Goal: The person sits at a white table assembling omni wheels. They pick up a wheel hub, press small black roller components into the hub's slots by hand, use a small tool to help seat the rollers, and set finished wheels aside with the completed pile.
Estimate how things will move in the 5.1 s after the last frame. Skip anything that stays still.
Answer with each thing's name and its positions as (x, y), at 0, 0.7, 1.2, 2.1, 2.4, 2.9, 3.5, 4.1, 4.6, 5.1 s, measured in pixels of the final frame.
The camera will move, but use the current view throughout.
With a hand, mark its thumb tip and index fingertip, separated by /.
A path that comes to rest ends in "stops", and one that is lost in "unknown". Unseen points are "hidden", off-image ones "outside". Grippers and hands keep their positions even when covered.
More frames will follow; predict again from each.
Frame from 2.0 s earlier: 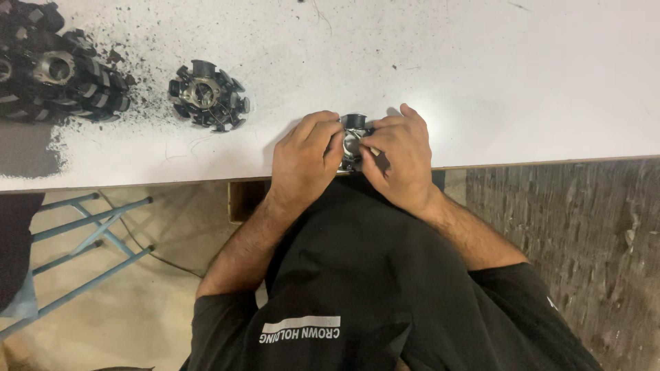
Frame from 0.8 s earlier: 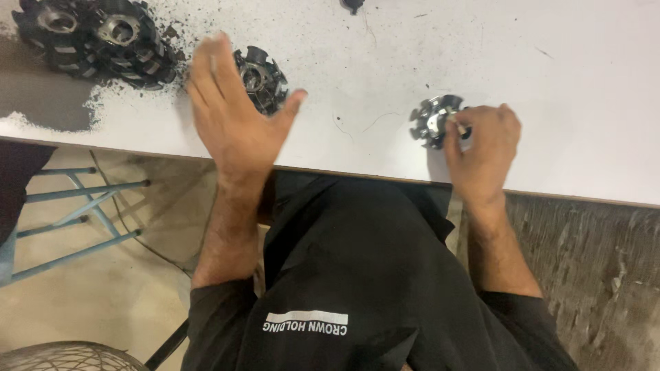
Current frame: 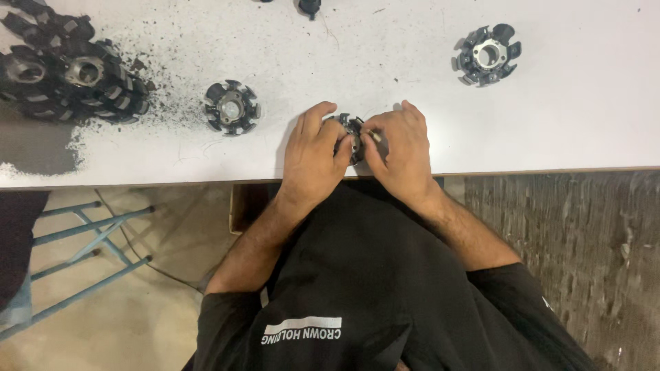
small blade tool with cream handle: (374, 135) (375, 150) (368, 149) (362, 146) (381, 143) (375, 136) (378, 132) (375, 153) (370, 153) (417, 130)
black slotted wheel with metal hub: (341, 140) (346, 141) (344, 141) (343, 140) (343, 142) (344, 140) (349, 140) (357, 148) (355, 147) (394, 129)
left hand: (351, 143)/(338, 136) (350, 143)/(346, 127) (346, 148)/(343, 140) (346, 140)/(341, 137) (335, 140)/(324, 131) (342, 140)/(337, 124) (341, 138)/(341, 131) (342, 141)/(342, 130) (339, 145)/(340, 137) (314, 128)/(290, 110)
right hand: (368, 137)/(370, 127) (369, 150)/(373, 139) (364, 150)/(365, 139) (366, 149)/(362, 141) (374, 143)/(377, 134) (370, 138)/(372, 130) (371, 137)/(372, 127) (366, 153)/(369, 145) (364, 153)/(364, 145) (410, 131)/(411, 121)

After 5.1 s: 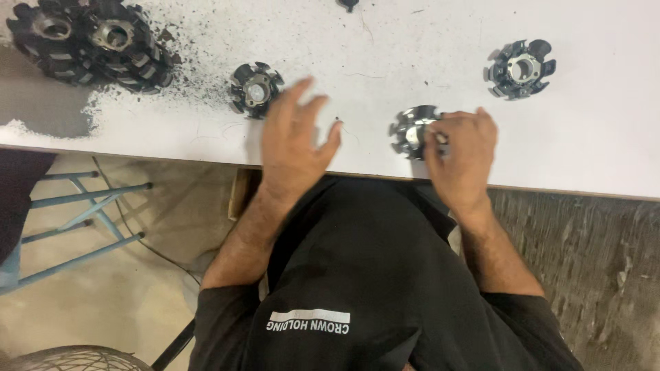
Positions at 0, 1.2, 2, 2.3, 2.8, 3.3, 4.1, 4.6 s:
small blade tool with cream handle: (440, 137) (382, 111) (391, 140) (381, 148) (378, 149) (378, 150) (384, 139) (387, 137)
black slotted wheel with metal hub: (419, 133) (529, 107) stops
black slotted wheel with metal hub: (255, 91) (359, 133) (360, 138) (355, 140) stops
left hand: (338, 122)/(318, 101) (370, 138)/(362, 127) (362, 150)/(362, 133) (357, 144)/(354, 134) (360, 144)/(355, 138) (352, 141)/(349, 138) (353, 133)/(346, 118) (348, 128)/(346, 120)
right hand: (432, 137)/(436, 127) (377, 116)/(384, 102) (387, 142)/(396, 130) (376, 151)/(382, 141) (373, 150)/(376, 142) (373, 149)/(374, 141) (377, 139)/(381, 130) (378, 138)/(382, 130)

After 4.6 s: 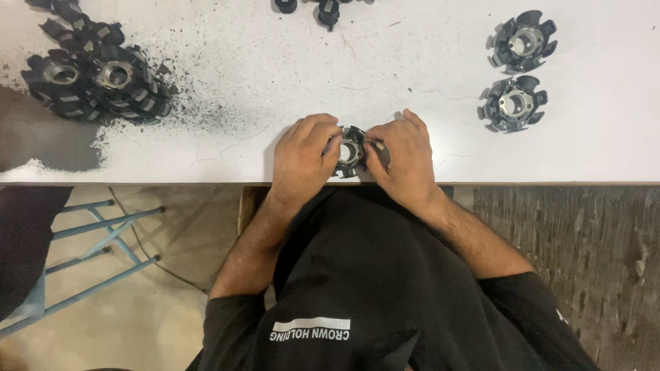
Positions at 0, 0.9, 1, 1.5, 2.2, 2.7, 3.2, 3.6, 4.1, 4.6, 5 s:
small blade tool with cream handle: (377, 144) (369, 157) (369, 158) (366, 162) (418, 114) (516, 69) outside (465, 110) (476, 111) (474, 116) (438, 137)
black slotted wheel with metal hub: (522, 42) (522, 42) (522, 42) (522, 42) (522, 42) (562, 35) hidden hidden hidden hidden hidden
black slotted wheel with metal hub: (344, 151) (350, 156) (352, 156) (353, 157) (402, 114) (497, 74) hidden hidden hidden hidden hidden
black slotted wheel with metal hub: (114, 75) (114, 75) (114, 75) (114, 75) (114, 75) (114, 75) (114, 75) (114, 75) (114, 69) (231, 109) (360, 146)
left hand: (338, 139)/(336, 132) (340, 148)/(338, 138) (338, 150)/(338, 140) (340, 154)/(335, 151) (348, 161)/(343, 156) (328, 177)/(329, 172) (179, 202)/(178, 201) (122, 148)/(76, 133) (161, 63)/(76, 56) (270, 119)/(205, 79) (380, 172)/(347, 116)
right hand: (369, 146)/(371, 137) (364, 160)/(363, 150) (363, 161)/(362, 150) (362, 162)/(361, 155) (415, 117)/(416, 107) (514, 70)/(524, 56) outside (467, 116)/(476, 104) (475, 116)/(486, 106) (473, 121)/(484, 110) (436, 143)/(445, 130)

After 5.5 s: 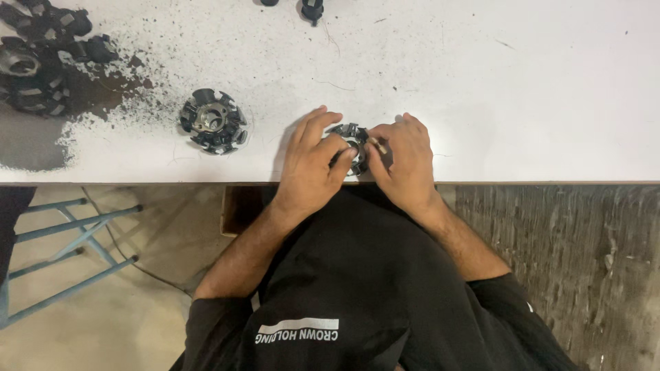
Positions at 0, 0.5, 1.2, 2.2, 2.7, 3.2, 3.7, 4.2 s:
small blade tool with cream handle: (377, 145) (379, 145) (376, 164) (375, 161) (375, 162) (391, 150) (377, 146) (374, 153)
left hand: (351, 154)/(343, 150) (351, 169)/(347, 148) (349, 154)/(347, 144) (352, 151)/(346, 151) (353, 153)/(346, 149) (335, 144)/(323, 137) (349, 150)/(341, 138) (339, 145)/(341, 136)
right hand: (370, 145)/(374, 134) (374, 152)/(381, 138) (369, 162)/(371, 155) (370, 161)/(371, 155) (370, 158)/(371, 154) (382, 151)/(388, 141) (374, 149)/(383, 145) (368, 153)/(377, 147)

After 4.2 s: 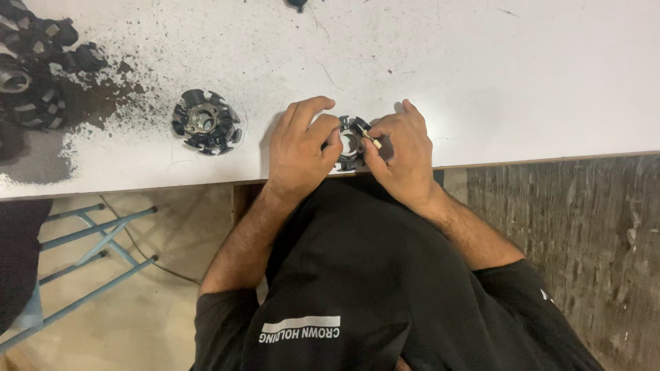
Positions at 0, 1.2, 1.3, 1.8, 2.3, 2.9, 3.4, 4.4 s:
small blade tool with cream handle: (372, 140) (372, 154) (372, 153) (370, 156) (393, 137) (438, 108) (367, 136) (367, 149)
black slotted wheel with metal hub: (345, 144) (352, 149) (353, 148) (353, 148) (374, 136) (507, 51) stops
black slotted wheel with metal hub: (202, 120) (202, 120) (202, 120) (202, 120) (202, 120) (318, 137) (338, 141) (337, 142)
left hand: (335, 134)/(336, 125) (340, 140)/(336, 133) (339, 142)/(336, 135) (337, 146)/(336, 140) (318, 145)/(300, 130) (337, 163)/(302, 94) (348, 148)/(336, 140) (340, 143)/(335, 134)
right hand: (367, 141)/(375, 133) (365, 153)/(370, 147) (364, 152)/(368, 146) (363, 153)/(366, 148) (387, 133)/(390, 126) (435, 113)/(444, 106) (362, 139)/(366, 132) (361, 148)/(362, 141)

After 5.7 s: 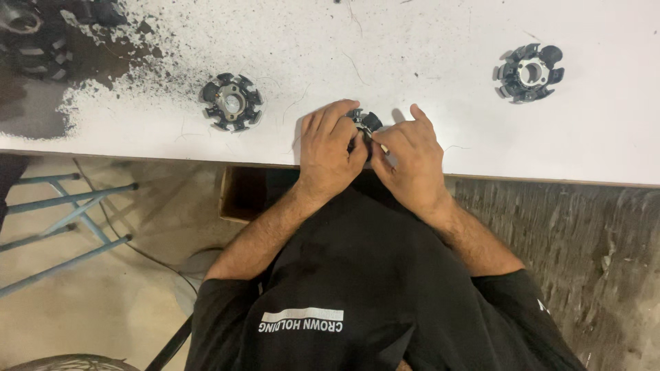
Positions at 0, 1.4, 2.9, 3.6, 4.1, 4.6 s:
small blade tool with cream handle: (381, 145) (384, 136) (449, 124) (405, 131) (382, 133) (384, 148)
black slotted wheel with metal hub: (358, 135) (364, 144) (430, 120) (490, 107) stops
black slotted wheel with metal hub: (231, 102) (231, 102) (231, 102) (355, 137) (350, 136) (355, 138)
left hand: (357, 135)/(352, 133) (354, 143)/(358, 133) (279, 105)/(218, 78) (355, 163)/(354, 110) (319, 151)/(315, 147) (358, 139)/(356, 123)
right hand: (377, 145)/(377, 138) (378, 138)/(381, 128) (441, 124)/(449, 117) (405, 137)/(417, 130) (377, 135)/(383, 127) (378, 148)/(384, 138)

